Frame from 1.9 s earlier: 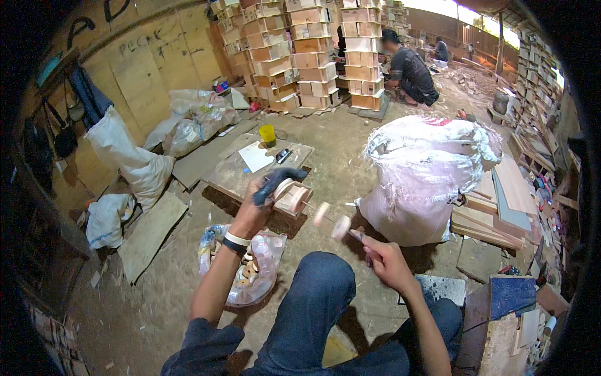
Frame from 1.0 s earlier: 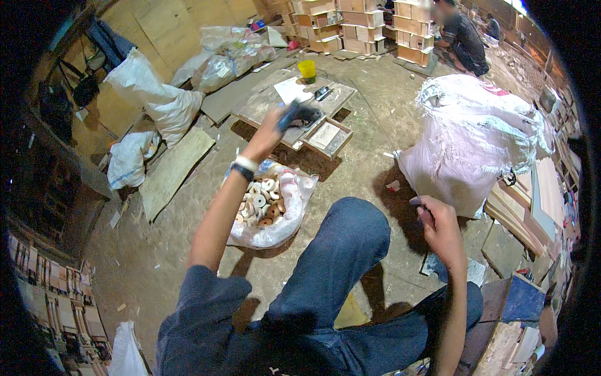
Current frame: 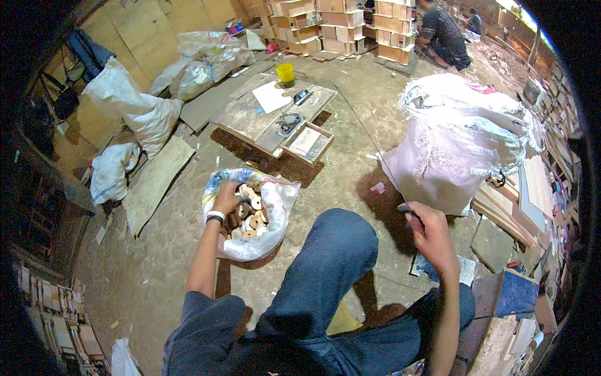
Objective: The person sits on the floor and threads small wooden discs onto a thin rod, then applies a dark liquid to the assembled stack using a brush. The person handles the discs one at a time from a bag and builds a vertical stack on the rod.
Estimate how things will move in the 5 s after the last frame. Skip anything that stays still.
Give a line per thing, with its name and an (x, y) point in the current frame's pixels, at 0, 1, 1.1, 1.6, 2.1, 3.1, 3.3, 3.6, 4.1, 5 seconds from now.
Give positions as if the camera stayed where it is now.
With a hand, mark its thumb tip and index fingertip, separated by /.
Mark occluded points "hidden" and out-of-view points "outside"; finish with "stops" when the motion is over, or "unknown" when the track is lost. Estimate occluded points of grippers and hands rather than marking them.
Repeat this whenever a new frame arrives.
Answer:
thin metal rod: (381, 156) (370, 160) (370, 160) (374, 163) (367, 166) (310, 209) (310, 207) (311, 211) (321, 205) (338, 192)
stack of wooden discs: hidden hidden hidden hidden (250, 201) (244, 178) (244, 181) (244, 187) (282, 185) (393, 251)
left hand: (243, 195)/(243, 184) (247, 206)/(246, 197) (247, 207)/(246, 200) (249, 206)/(247, 194) (253, 205)/(249, 193) (234, 170)/(244, 162) (235, 172)/(244, 166) (248, 181)/(256, 174) (246, 150)/(271, 149) (306, 138)/(317, 137)
right hand: (411, 217)/(407, 207) (407, 221)/(402, 212) (407, 221)/(402, 212) (408, 223)/(404, 213) (405, 227)/(397, 209) (358, 242)/(340, 226) (361, 239)/(340, 223) (365, 240)/(340, 223) (365, 237)/(346, 217) (367, 208)/(362, 195)

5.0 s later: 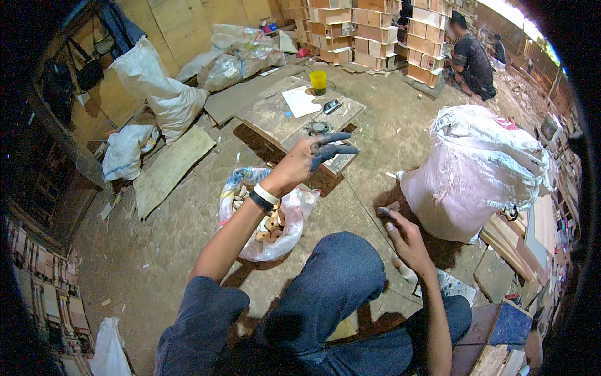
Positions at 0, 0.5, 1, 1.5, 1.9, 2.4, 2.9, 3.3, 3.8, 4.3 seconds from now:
left hand: (343, 151)/(352, 150) (270, 189)/(267, 185) (251, 217)/(249, 213) (256, 223)/(253, 212) (250, 206)/(249, 195) (263, 217)/(258, 202) (255, 218)/(253, 210) (258, 214)/(256, 216) (263, 220)/(259, 223) (260, 217)/(259, 215)
right hand: (388, 226)/(384, 213) (386, 233)/(382, 224) (387, 234)/(384, 225) (386, 234)/(384, 226) (385, 236)/(383, 227) (384, 238)/(383, 228) (385, 240)/(383, 231) stops

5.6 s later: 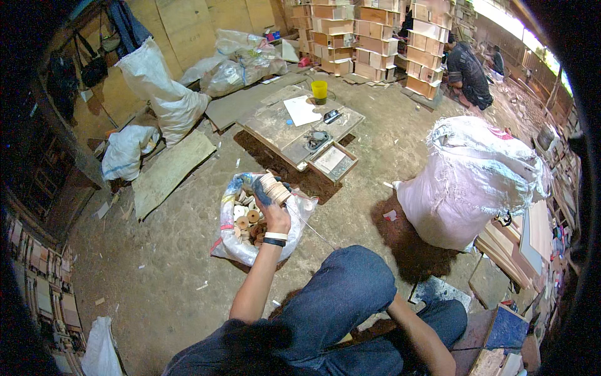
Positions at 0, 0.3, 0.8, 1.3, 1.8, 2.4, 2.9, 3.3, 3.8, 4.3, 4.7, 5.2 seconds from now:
thin metal rod: (319, 235) (322, 235) (326, 235) (360, 213) (349, 212) (354, 205) (353, 204) (353, 206) (354, 207) (354, 209) (351, 209) (348, 210)
stack of wooden discs: (275, 189) (277, 185) (289, 185) (370, 227) hidden hidden hidden hidden hidden hidden hidden hidden
left hand: (258, 184)/(264, 177) (264, 181)/(267, 173) (277, 183)/(273, 173) (342, 188)/(347, 182) (316, 199)/(324, 194) (272, 236)/(272, 231) (276, 237)/(273, 239) (272, 242)/(275, 240) (256, 212)/(254, 200) (256, 217)/(250, 208) (248, 209)/(249, 204) (259, 219)/(255, 212)
right hand: (350, 261)/(348, 253) (349, 260)/(348, 253) (352, 261)/(350, 255) (389, 250)/(389, 240) (369, 240)/(367, 234) (375, 237)/(371, 235) (375, 239)/(370, 235) (374, 238)/(372, 235) (374, 241)/(371, 236) (373, 241)/(370, 237) stops

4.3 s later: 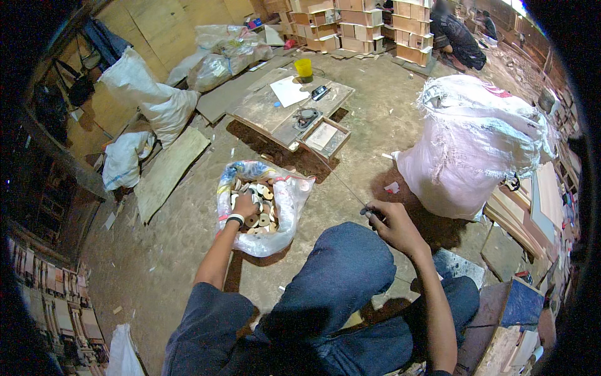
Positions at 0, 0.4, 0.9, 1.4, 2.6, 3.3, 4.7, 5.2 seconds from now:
thin metal rod: (347, 184) (344, 184) (341, 185) (339, 188) (309, 221) (310, 221) (318, 219) (331, 220)
stack of wooden discs: (254, 199) (247, 196) (256, 202) (263, 209) (251, 194) (254, 201) (286, 201) (309, 209)
left hand: (256, 204)/(249, 196) (247, 197)/(247, 192) (258, 206)/(254, 200) (267, 229)/(268, 207) (247, 192)/(255, 178) (258, 209)/(268, 192) (264, 214)/(290, 172) (280, 191)/(301, 165)
right hand: (370, 216)/(367, 212) (369, 217)/(368, 214) (367, 217)/(366, 213) (366, 222)/(364, 216) (348, 245)/(349, 245) (350, 243)/(338, 229) (344, 239)/(334, 227) (348, 237)/(336, 223)

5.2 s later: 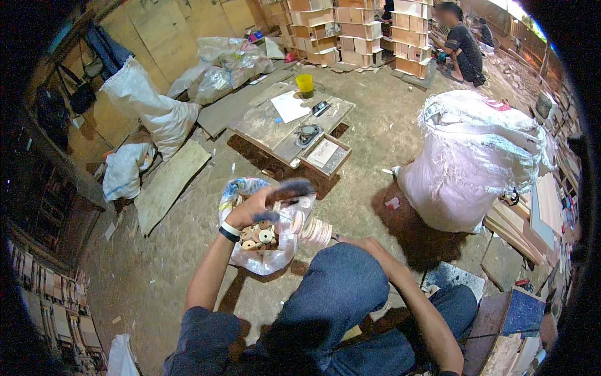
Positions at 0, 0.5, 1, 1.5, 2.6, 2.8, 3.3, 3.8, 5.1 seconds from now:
thin metal rod: (332, 238) (360, 227) (333, 201) (341, 197) (345, 200) (343, 200) (345, 203) (345, 202) (309, 239)
stack of wooden discs: (312, 228) (341, 209) hidden hidden hidden hidden hidden hidden hidden
stack of wooden discs: hidden hidden hidden hidden (244, 227) (246, 225) (245, 225) (237, 232) (246, 210)
left hand: (283, 211)/(304, 185) (311, 177)/(315, 174) (288, 189)/(290, 190) (233, 241)/(229, 238) (242, 248)/(245, 224) (244, 247)/(249, 222) (239, 247)/(244, 227) (242, 235)/(237, 218) (259, 228)/(253, 202)
right hand: (349, 254)/(338, 241) (377, 232)/(366, 216) (358, 229)/(353, 224) (364, 225)/(359, 221) (368, 230)/(363, 224) (367, 230)/(362, 225) (366, 233)/(361, 227) (368, 237)/(359, 221) (348, 266)/(339, 256)

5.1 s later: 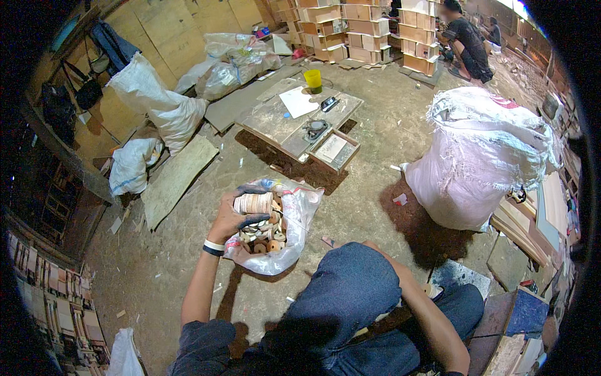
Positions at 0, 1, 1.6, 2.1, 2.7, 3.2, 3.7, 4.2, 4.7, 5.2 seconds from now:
thin metal rod: (317, 233) (325, 233) (336, 236) (361, 225) (355, 193) (348, 198) (345, 200) (344, 199) (345, 201) (343, 205)
stack of wooden discs: (254, 203) (284, 208) (308, 219) (343, 208) hidden hidden hidden hidden hidden hidden
stack of wooden discs: hidden hidden hidden hidden hidden (260, 217) (272, 232) (274, 233) (274, 236) (256, 215)
left hand: (267, 221)/(262, 195) (290, 227)/(293, 196) (299, 233)/(304, 196) (323, 184)/(327, 188) (292, 184)/(295, 181) (267, 222)/(263, 220) (271, 233)/(272, 229) (278, 241)/(280, 231) (279, 237)/(280, 229) (259, 223)/(256, 213)
right hand: (355, 261)/(347, 251) (352, 261)/(337, 239) (352, 255)/(340, 238) (377, 242)/(367, 225) (377, 225)/(372, 221) (374, 227)/(371, 223) (372, 229)/(369, 225) stops

